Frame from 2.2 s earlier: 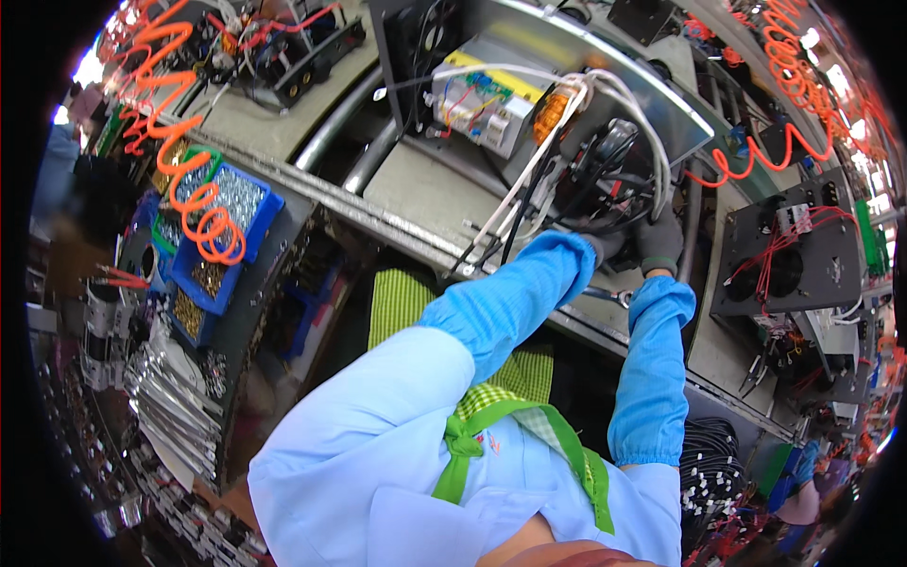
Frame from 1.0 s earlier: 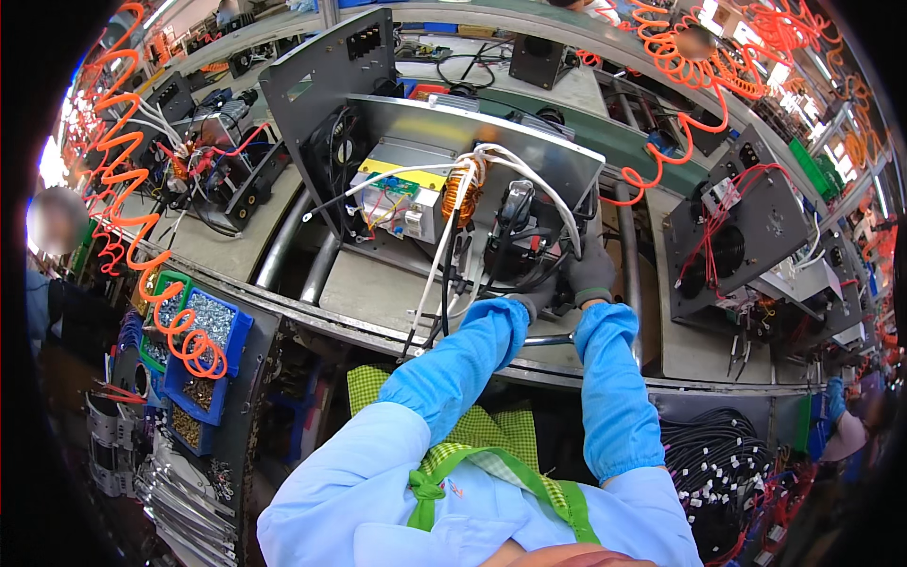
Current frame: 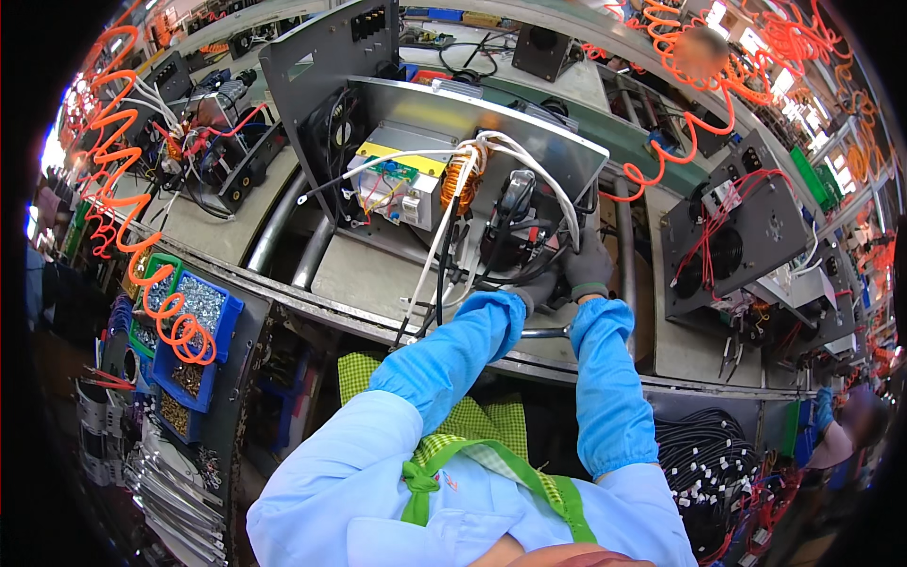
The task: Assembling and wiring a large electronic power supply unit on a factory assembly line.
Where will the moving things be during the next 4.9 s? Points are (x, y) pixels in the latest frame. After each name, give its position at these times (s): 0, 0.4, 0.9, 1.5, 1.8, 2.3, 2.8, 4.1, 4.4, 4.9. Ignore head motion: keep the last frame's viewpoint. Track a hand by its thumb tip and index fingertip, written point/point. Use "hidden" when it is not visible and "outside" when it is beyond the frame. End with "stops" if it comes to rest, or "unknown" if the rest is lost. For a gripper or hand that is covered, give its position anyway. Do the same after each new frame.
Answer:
large steel combination wrench: (539, 333) (539, 333) (538, 332) (515, 355) (513, 320) (557, 295) hidden (547, 317) (553, 295) (546, 314)
left hand: (554, 260)/(554, 263) (552, 268)/(547, 262) (520, 346)/(519, 341) (501, 377)/(509, 380) (526, 337)/(527, 334) (581, 335)/(556, 314) (581, 317)/(564, 316) (559, 361)/(541, 300) (567, 310)/(553, 295) (553, 368)/(547, 335)

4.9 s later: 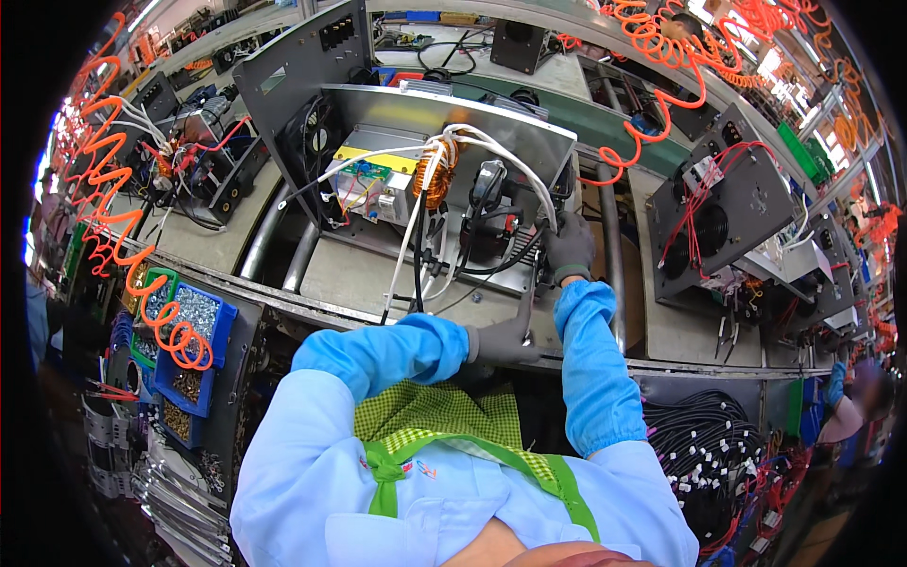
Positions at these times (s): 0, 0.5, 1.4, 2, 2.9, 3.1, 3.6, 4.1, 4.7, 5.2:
large steel combination wrench: (531, 302) (532, 302) (535, 298) (318, 328) (233, 351) (232, 345) (230, 365) stops
left hand: (541, 356)/(536, 324) (537, 356)/(520, 289) (554, 308)/(544, 290) (325, 375)/(306, 342) (247, 372)/(231, 352) (260, 361)/(247, 340) (261, 377)/(250, 357) (170, 434)/(156, 434) (174, 465)/(171, 471) (160, 489)/(151, 500)
right hand: (546, 228)/(562, 217) (544, 229)/(561, 220) (546, 231)/(566, 220) (583, 195)/(584, 185) (614, 192)/(614, 175) (606, 170)/(605, 158) (587, 190)/(582, 180) (604, 186)/(600, 179) (630, 180)/(629, 172) (641, 198)/(638, 189)

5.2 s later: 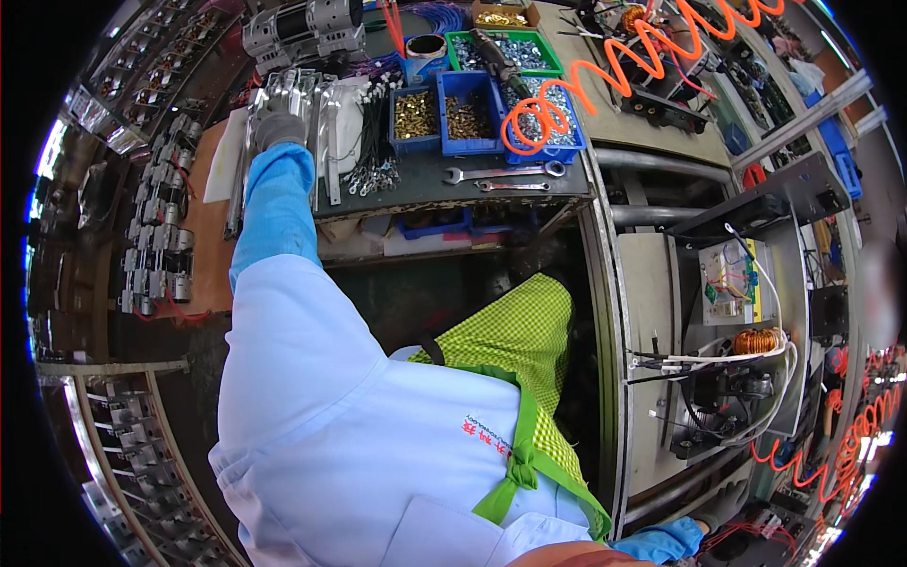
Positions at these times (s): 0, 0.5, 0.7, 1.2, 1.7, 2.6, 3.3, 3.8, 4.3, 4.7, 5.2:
flat silver metal strip: hidden (271, 101) (303, 20) (622, 441) (695, 483) (672, 410) (672, 405) (672, 396) stops
left hand: (293, 111)/(272, 102) (277, 107)/(266, 110) (304, 49)/(298, 50) (622, 447)/(611, 447) (640, 417)/(656, 414) (645, 421)/(656, 421) (648, 421)/(661, 421) (671, 434)/(678, 425) (678, 434)/(683, 422) (681, 435)/(678, 429) (672, 443)/(678, 439)
right hand: (745, 482)/(748, 475) (748, 458)/(752, 451) (754, 480)/(762, 476) (640, 465)/(655, 452) (672, 545)/(672, 550) (697, 423)/(698, 430) (693, 407)/(695, 413) (698, 421)/(698, 418) stops

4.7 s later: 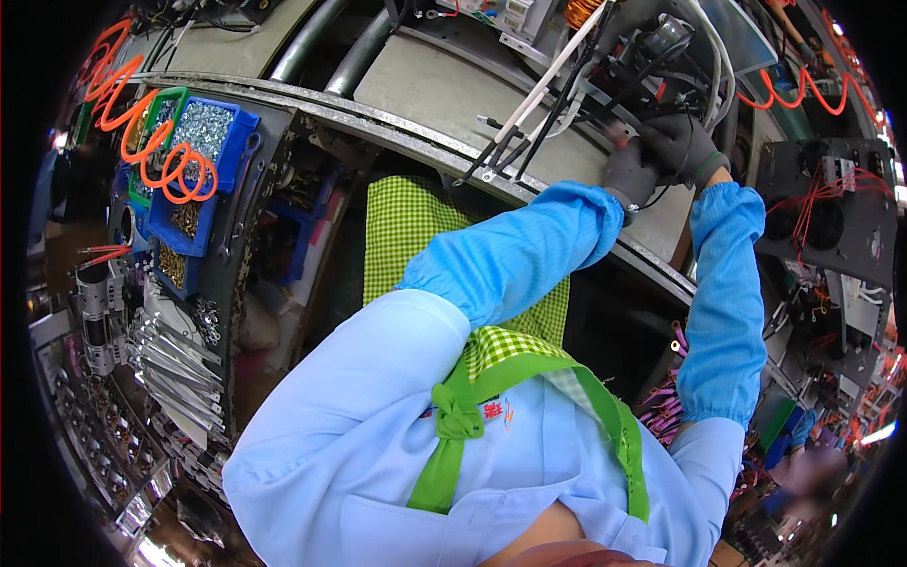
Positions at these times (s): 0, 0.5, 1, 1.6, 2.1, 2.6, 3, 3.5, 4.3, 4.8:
flat silver metal strip: (595, 128) (596, 129) (601, 139) (608, 149) (614, 154) (613, 152) (627, 168) stops
left hand: (655, 157)/(647, 151) (653, 173)/(657, 162) (656, 182)/(654, 160) (661, 183)/(668, 166) (668, 191)/(670, 173) (668, 190)/(668, 170) (632, 251)/(645, 219) (173, 246)/(167, 241) (175, 245)/(171, 238) (132, 276)/(134, 274)
right hand: (645, 133)/(644, 131) (645, 132)/(644, 125) (665, 164)/(669, 144) (674, 166)/(675, 146) (674, 176)/(674, 149) (676, 163)/(680, 143) (673, 165)/(680, 151) (677, 166)/(685, 150) (671, 178)/(683, 154) (754, 67)/(758, 59)

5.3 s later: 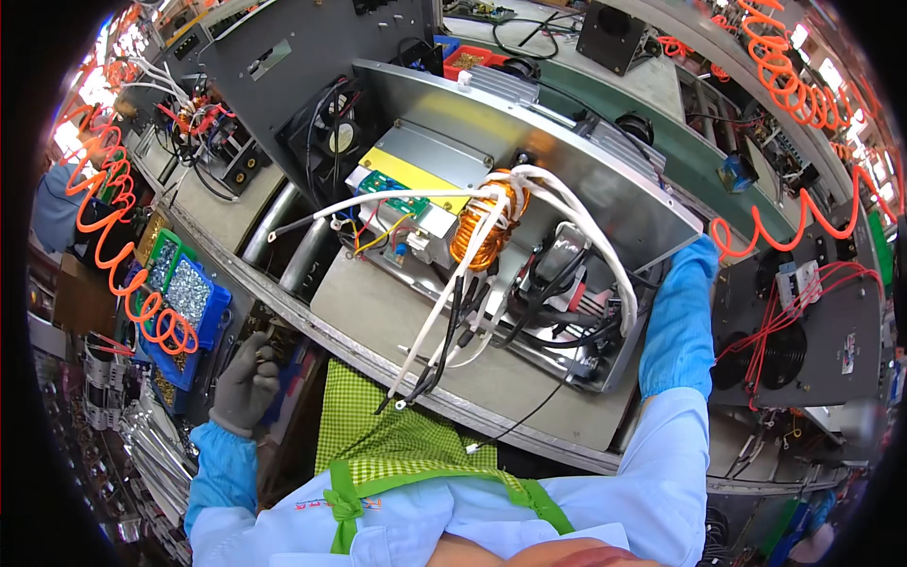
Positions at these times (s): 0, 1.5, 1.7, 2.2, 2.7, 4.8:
gray pneumatic screwdriver: hidden (383, 440) (387, 435) (392, 428) (397, 404) (406, 389)
orange coiled air hose: (801, 220) outside outside outside outside (502, 545)
left hand: (248, 353)/(259, 337) (342, 296)/(361, 318) (346, 296)/(364, 316) (384, 290)/(402, 306) (440, 282)/(446, 261) (411, 275)/(425, 273)
right hand: (662, 214)/(671, 200) (398, 474)/(390, 457) (396, 463)/(397, 453) (407, 453)/(383, 446) (412, 429)/(381, 418) (419, 396)/(390, 392)

